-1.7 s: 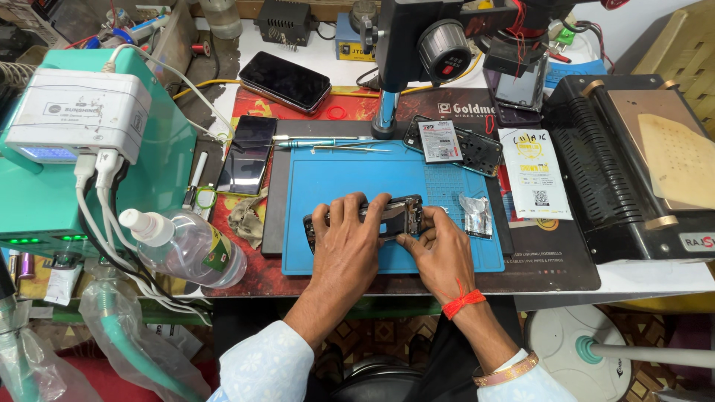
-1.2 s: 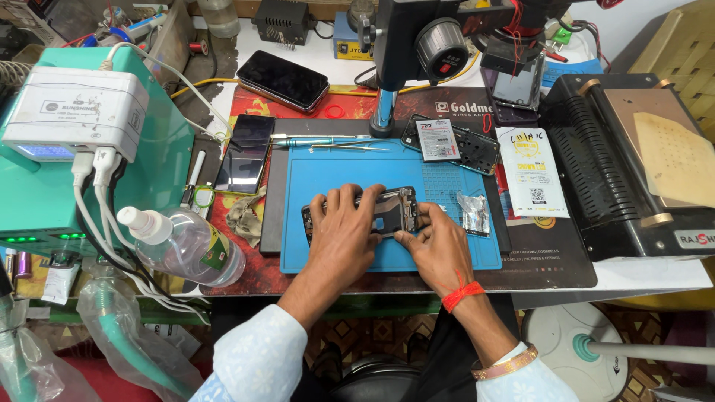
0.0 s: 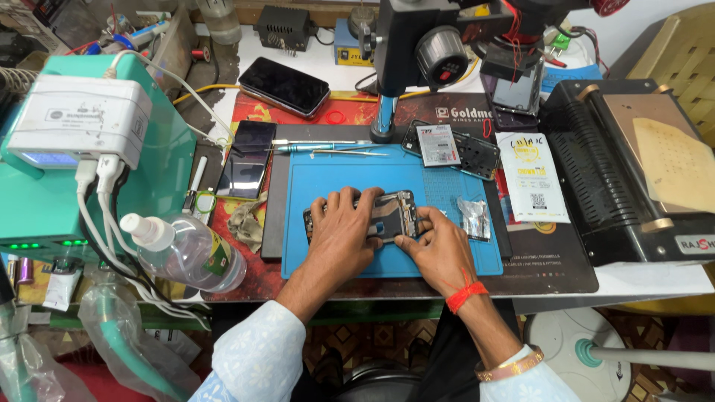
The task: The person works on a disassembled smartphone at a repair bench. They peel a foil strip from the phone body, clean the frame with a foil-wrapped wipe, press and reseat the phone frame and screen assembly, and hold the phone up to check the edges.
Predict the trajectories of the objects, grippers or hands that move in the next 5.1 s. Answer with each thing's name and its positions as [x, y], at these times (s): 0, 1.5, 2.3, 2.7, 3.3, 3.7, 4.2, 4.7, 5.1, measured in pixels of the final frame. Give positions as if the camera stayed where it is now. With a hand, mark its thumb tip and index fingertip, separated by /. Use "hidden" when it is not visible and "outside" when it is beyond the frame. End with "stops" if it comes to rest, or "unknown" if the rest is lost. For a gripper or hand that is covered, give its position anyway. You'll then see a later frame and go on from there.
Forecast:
disassembled smartphone with exposed internals: [361, 220] [367, 231] [370, 226] [369, 230] stops
left hand: [377, 245]/[380, 193] [380, 256]/[384, 202] [383, 251]/[386, 197] [383, 255]/[386, 200] stops
right hand: [397, 241]/[417, 214] [402, 251]/[412, 230] [405, 247]/[414, 224] [405, 251]/[413, 229] stops

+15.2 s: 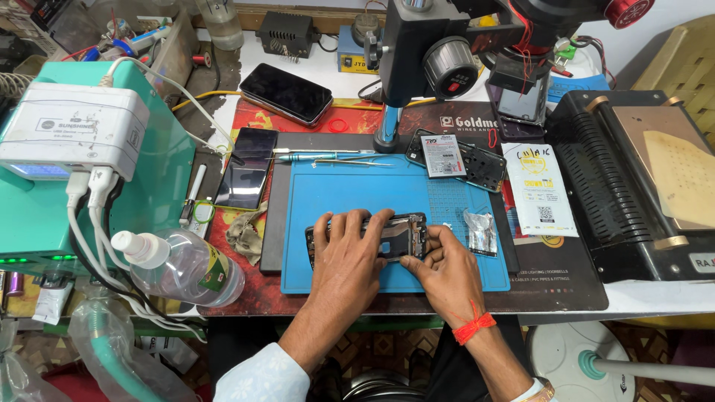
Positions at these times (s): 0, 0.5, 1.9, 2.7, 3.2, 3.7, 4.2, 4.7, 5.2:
disassembled smartphone with exposed internals: [366, 240] [366, 237] [363, 238] [365, 239] [375, 262] [387, 281] [407, 280] [406, 271] [380, 229]
left hand: [377, 264]/[389, 210] [379, 263]/[387, 207] [378, 264]/[380, 207] [378, 271]/[380, 202] [391, 265]/[384, 216] [407, 285]/[400, 227] [434, 322]/[375, 208] [433, 319]/[373, 198] [401, 258]/[365, 169]
right hand: [402, 261]/[419, 239] [401, 261]/[421, 235] [400, 260]/[418, 224] [400, 259]/[417, 213] [425, 237]/[425, 208] [450, 251]/[447, 210] [489, 273]/[490, 224] [480, 271]/[489, 223] [437, 231]/[445, 199]

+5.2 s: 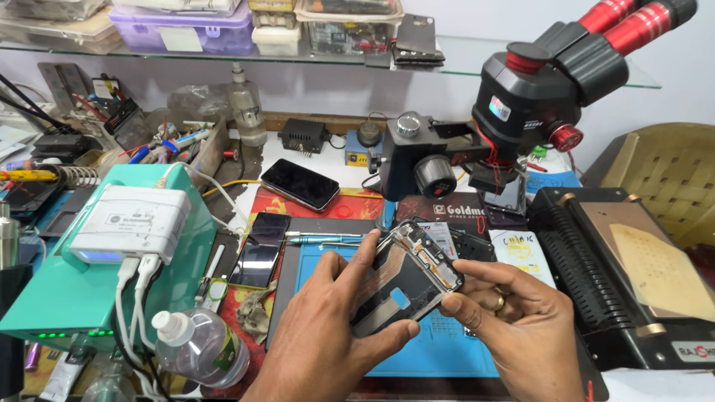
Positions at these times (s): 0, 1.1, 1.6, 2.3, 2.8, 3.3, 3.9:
disassembled smartphone with exposed internals: [387, 299] [384, 312] [385, 308] [376, 305] [372, 306] stops
left hand: [411, 335]/[371, 232] [409, 333]/[381, 259] [415, 341]/[365, 244] [401, 341]/[357, 235] [397, 343]/[353, 239] stops
right hand: [451, 303]/[458, 266] [442, 297]/[450, 262] [449, 299]/[454, 265] [440, 303]/[447, 273] [434, 307]/[439, 277] stops

